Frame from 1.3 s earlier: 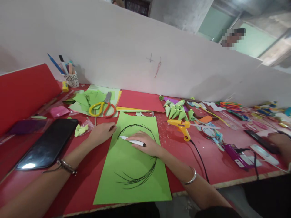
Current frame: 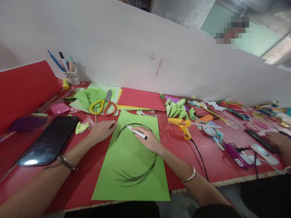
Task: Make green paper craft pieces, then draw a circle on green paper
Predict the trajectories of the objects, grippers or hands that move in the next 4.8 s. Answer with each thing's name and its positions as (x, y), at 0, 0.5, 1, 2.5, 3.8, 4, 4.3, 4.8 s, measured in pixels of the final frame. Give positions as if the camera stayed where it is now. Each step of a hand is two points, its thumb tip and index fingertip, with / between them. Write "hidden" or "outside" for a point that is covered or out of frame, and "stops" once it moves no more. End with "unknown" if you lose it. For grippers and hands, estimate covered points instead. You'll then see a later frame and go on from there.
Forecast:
white marker with black tip: (137, 132) (136, 135) (136, 135) (136, 135) (136, 138) (137, 134) (132, 143) (137, 134)
right hand: (136, 135)/(131, 129) (136, 138)/(130, 133) (135, 139)/(129, 133) (135, 139)/(130, 134) (137, 141)/(130, 138) (136, 137)/(131, 133) (133, 147)/(126, 143) (136, 137)/(131, 133)

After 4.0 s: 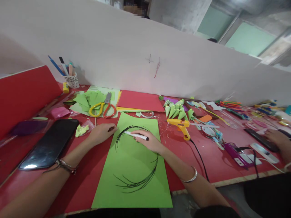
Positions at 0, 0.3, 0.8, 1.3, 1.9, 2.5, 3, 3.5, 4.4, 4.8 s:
green paper sheet: (134, 159) (134, 159) (134, 159) (134, 159) (134, 159) (132, 146) (127, 153) (127, 153) (133, 152) (133, 152)
white marker with black tip: (136, 136) (132, 144) (136, 135) (133, 149) (141, 130) (146, 124) (142, 131) stops
left hand: (117, 128)/(113, 133) (117, 128)/(113, 133) (117, 129)/(114, 133) (117, 128)/(113, 132) (112, 156)/(104, 159) (112, 137)/(105, 141) (106, 139)/(100, 144) (109, 136)/(108, 136) (115, 134)/(114, 137) (114, 135)/(111, 138)
right hand: (136, 139)/(131, 134) (133, 149)/(126, 144) (136, 139)/(130, 134) (135, 151)/(128, 150) (149, 124)/(144, 128) (150, 124)/(144, 122) (144, 131)/(140, 129) stops

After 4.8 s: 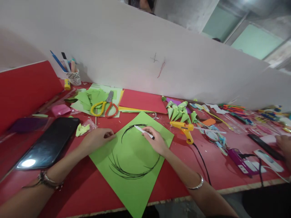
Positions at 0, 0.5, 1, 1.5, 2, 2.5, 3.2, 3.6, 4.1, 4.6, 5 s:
white marker with black tip: (144, 132) (134, 148) (141, 134) (139, 139) (154, 126) (153, 130) (149, 132) (152, 133) (149, 136) (147, 137) (142, 147)
left hand: (115, 136)/(111, 139) (115, 135)/(111, 139) (115, 136)/(111, 139) (115, 135)/(113, 137) (115, 133)/(114, 136) (124, 128)/(122, 130) (116, 134)/(112, 136) (115, 134)/(112, 135) stops
right hand: (144, 134)/(142, 131) (138, 150)/(133, 148) (142, 136)/(139, 133) (144, 136)/(142, 138) (160, 123)/(160, 125) (152, 130)/(146, 127) (148, 134)/(145, 133) (153, 132)/(149, 131) (149, 136)/(146, 135) (146, 138)/(144, 138) (143, 146)/(140, 147)

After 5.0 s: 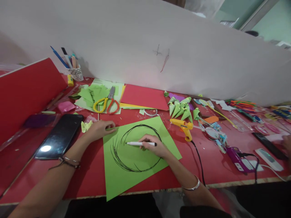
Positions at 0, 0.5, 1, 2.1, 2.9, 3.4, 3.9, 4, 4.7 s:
white marker with black tip: (141, 144) (141, 141) (155, 129) (145, 132) (148, 130) (144, 134) stops
right hand: (142, 143)/(139, 143) (141, 143)/(138, 141) (156, 129)/(151, 128) (143, 128)/(138, 130) (150, 134)/(147, 134) (145, 136)/(142, 134) stops

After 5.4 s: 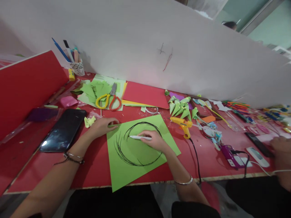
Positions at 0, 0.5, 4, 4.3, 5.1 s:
white marker with black tip: (140, 137) (141, 132) (139, 135) (142, 132) (142, 129)
right hand: (141, 138)/(138, 137) (141, 134)/(138, 133) (140, 136)/(137, 135) (143, 133)/(139, 133) (143, 130)/(140, 129)

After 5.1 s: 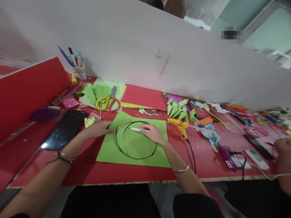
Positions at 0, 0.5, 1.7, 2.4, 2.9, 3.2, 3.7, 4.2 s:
white marker with black tip: (139, 130) (135, 143) (137, 128) (138, 134) (135, 133) (139, 148) (136, 130) (137, 136)
right hand: (140, 131)/(138, 130) (136, 141)/(133, 141) (138, 129)/(136, 128) (139, 134)/(137, 135) (136, 135)/(133, 134) (139, 147)/(136, 147) (137, 131)/(135, 131) (138, 137)/(136, 137)

